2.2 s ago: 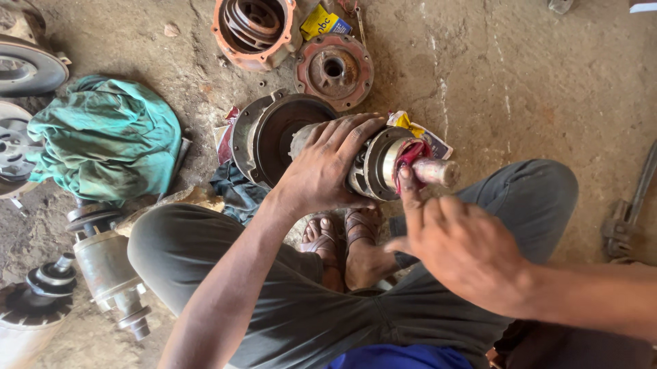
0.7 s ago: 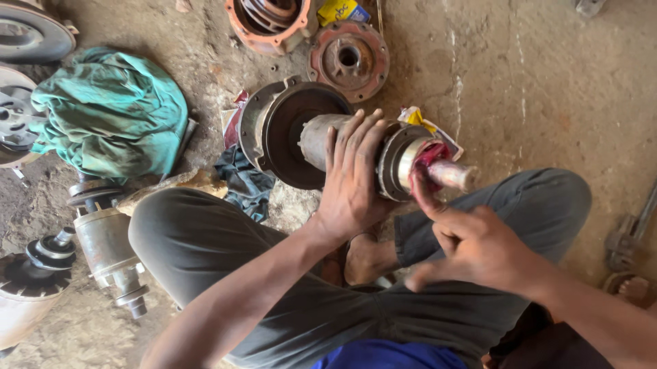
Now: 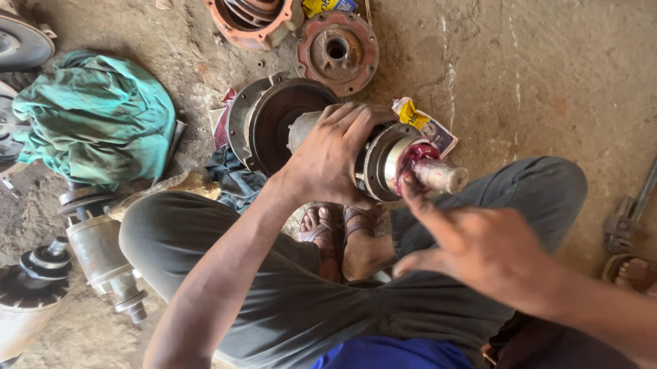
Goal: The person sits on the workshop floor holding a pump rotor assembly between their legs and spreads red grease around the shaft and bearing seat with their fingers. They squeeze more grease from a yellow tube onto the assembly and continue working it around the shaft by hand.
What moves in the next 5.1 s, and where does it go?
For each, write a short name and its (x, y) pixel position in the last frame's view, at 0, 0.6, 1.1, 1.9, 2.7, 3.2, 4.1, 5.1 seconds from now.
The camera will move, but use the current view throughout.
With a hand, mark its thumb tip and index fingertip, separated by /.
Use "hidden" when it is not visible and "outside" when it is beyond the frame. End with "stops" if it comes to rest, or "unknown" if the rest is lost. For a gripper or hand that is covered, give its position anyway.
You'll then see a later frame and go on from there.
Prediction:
metal pump rotor with shaft and bearing: (365, 154) (364, 150) (367, 151) (372, 153) (372, 148) stops
left hand: (377, 204)/(392, 114) (370, 202)/(389, 102) (394, 192)/(389, 111) (371, 199)/(411, 114) (385, 202)/(395, 103) (395, 196)/(395, 99) (400, 191)/(407, 104) (381, 196)/(417, 108)
right hand: (410, 284)/(407, 177) (426, 291)/(396, 186) (438, 296)/(408, 184) (427, 286)/(431, 169) (447, 297)/(413, 183) (404, 264)/(417, 164) (430, 277)/(414, 187) (414, 265)/(435, 168)

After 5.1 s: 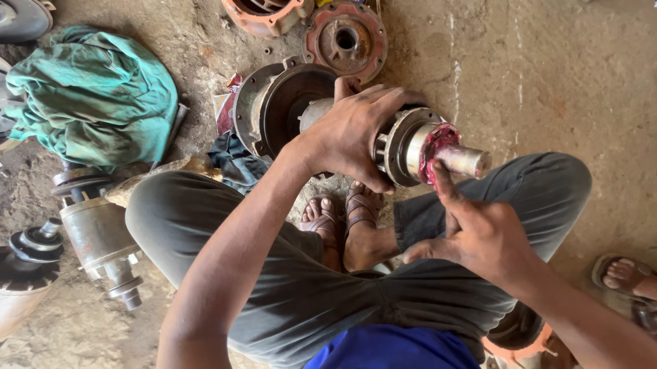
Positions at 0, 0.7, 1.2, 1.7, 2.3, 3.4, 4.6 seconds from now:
left hand: (382, 191)/(423, 103) (388, 200)/(417, 97) (390, 199)/(410, 94) (392, 202)/(410, 96) (419, 187)/(405, 99) (395, 203)/(422, 105) (406, 200)/(403, 93)
right hand: (413, 259)/(437, 164) (430, 255)/(415, 172) (396, 257)/(420, 156) (426, 262)/(418, 188) (432, 292)/(430, 161) (410, 275)/(412, 182) (387, 259)/(444, 130)

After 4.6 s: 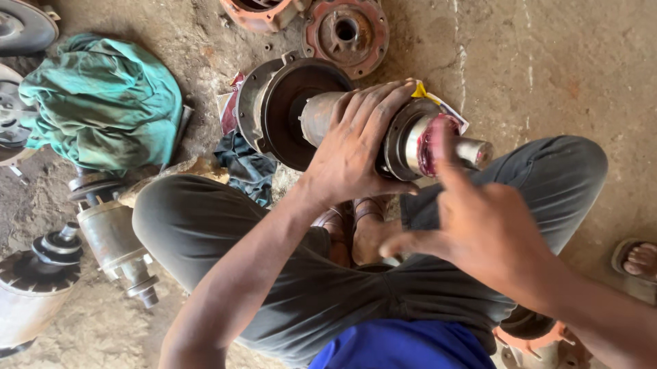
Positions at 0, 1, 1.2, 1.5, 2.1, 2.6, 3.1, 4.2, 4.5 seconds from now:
left hand: (414, 191)/(406, 83) (388, 187)/(421, 96) (379, 184)/(423, 96) (389, 186)/(428, 86) (404, 196)/(416, 79) (405, 192)/(416, 77) (406, 188)/(416, 77) (389, 193)/(406, 79) (396, 195)/(392, 77)
right hand: (395, 252)/(450, 119) (411, 265)/(423, 155) (439, 273)/(426, 147) (421, 265)/(423, 172) (444, 286)/(430, 172) (453, 267)/(447, 165) (442, 243)/(447, 148) (422, 271)/(444, 149) (399, 250)/(429, 128)

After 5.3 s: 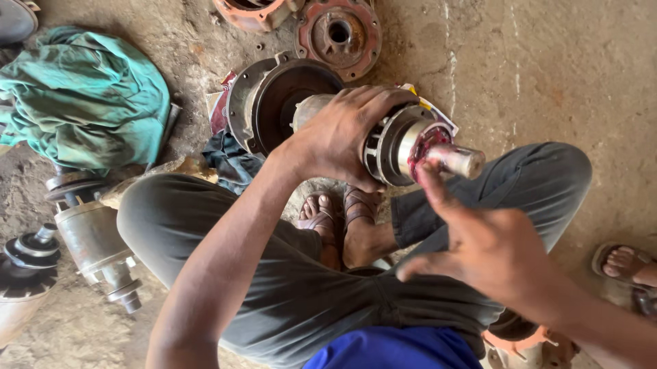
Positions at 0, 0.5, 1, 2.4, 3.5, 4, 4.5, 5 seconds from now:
left hand: (373, 188)/(411, 93) (379, 192)/(404, 85) (409, 174)/(391, 96) (383, 185)/(406, 85) (413, 180)/(392, 101) (414, 171)/(393, 93) (404, 175)/(387, 93) (422, 174)/(402, 98)
right hand: (416, 272)/(430, 162) (429, 266)/(439, 163) (438, 259)/(438, 170) (439, 189)/(429, 147) (449, 283)/(436, 164) (448, 279)/(435, 179) (436, 207)/(432, 158) (418, 263)/(422, 158)

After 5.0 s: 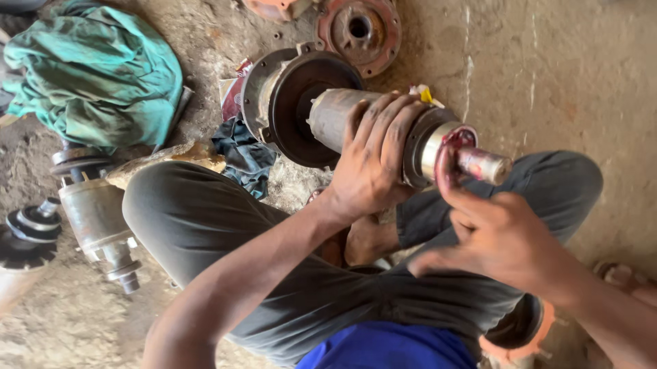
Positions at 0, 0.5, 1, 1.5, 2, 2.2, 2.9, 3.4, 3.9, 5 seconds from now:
metal pump rotor with shaft and bearing: (396, 138) (388, 139) (393, 140) (392, 140) (382, 146) (376, 146) (376, 145) (386, 146) (379, 145) (369, 141)
left hand: (429, 177)/(416, 99) (396, 187)/(432, 100) (392, 192)/(441, 102) (428, 178)/(407, 108) (393, 195)/(426, 110) (373, 196)/(425, 119) (380, 200)/(418, 106) (391, 200)/(431, 104) (385, 198)/(417, 104) (373, 197)/(405, 103)
right hand: (419, 265)/(432, 161) (439, 272)/(441, 194) (444, 277)/(448, 196) (436, 256)/(443, 173) (436, 259)/(437, 191) (431, 285)/(423, 214) (449, 230)/(472, 169) (442, 247)/(458, 164) (465, 226)/(435, 183) (423, 260)/(459, 178)

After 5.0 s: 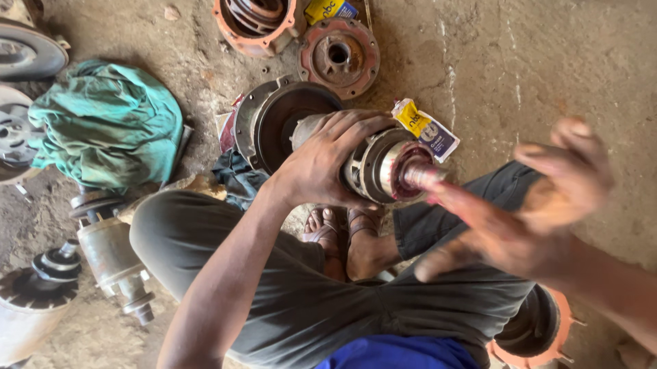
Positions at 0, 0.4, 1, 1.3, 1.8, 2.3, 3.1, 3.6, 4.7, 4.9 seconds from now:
metal pump rotor with shaft and bearing: (361, 157) (374, 152) (378, 152) (377, 152) (367, 152) (369, 152) (364, 157) (370, 154) (355, 156) (357, 154)
left hand: (372, 210)/(390, 117) (387, 202)/(406, 108) (390, 206)/(410, 110) (387, 206)/(404, 110) (376, 203)/(390, 109) (400, 195)/(390, 115) (372, 211)/(397, 118) (400, 186)/(378, 121) (371, 206)/(375, 118) (372, 205)/(379, 117)
right hand: (424, 269)/(448, 184) (415, 231)/(428, 163) (421, 256)/(445, 167) (381, 248)/(418, 170) (378, 247)/(430, 164) (415, 292)/(425, 187) (409, 322)/(393, 207) (402, 289)/(409, 173) (352, 297)/(403, 193) (345, 285)/(404, 191)

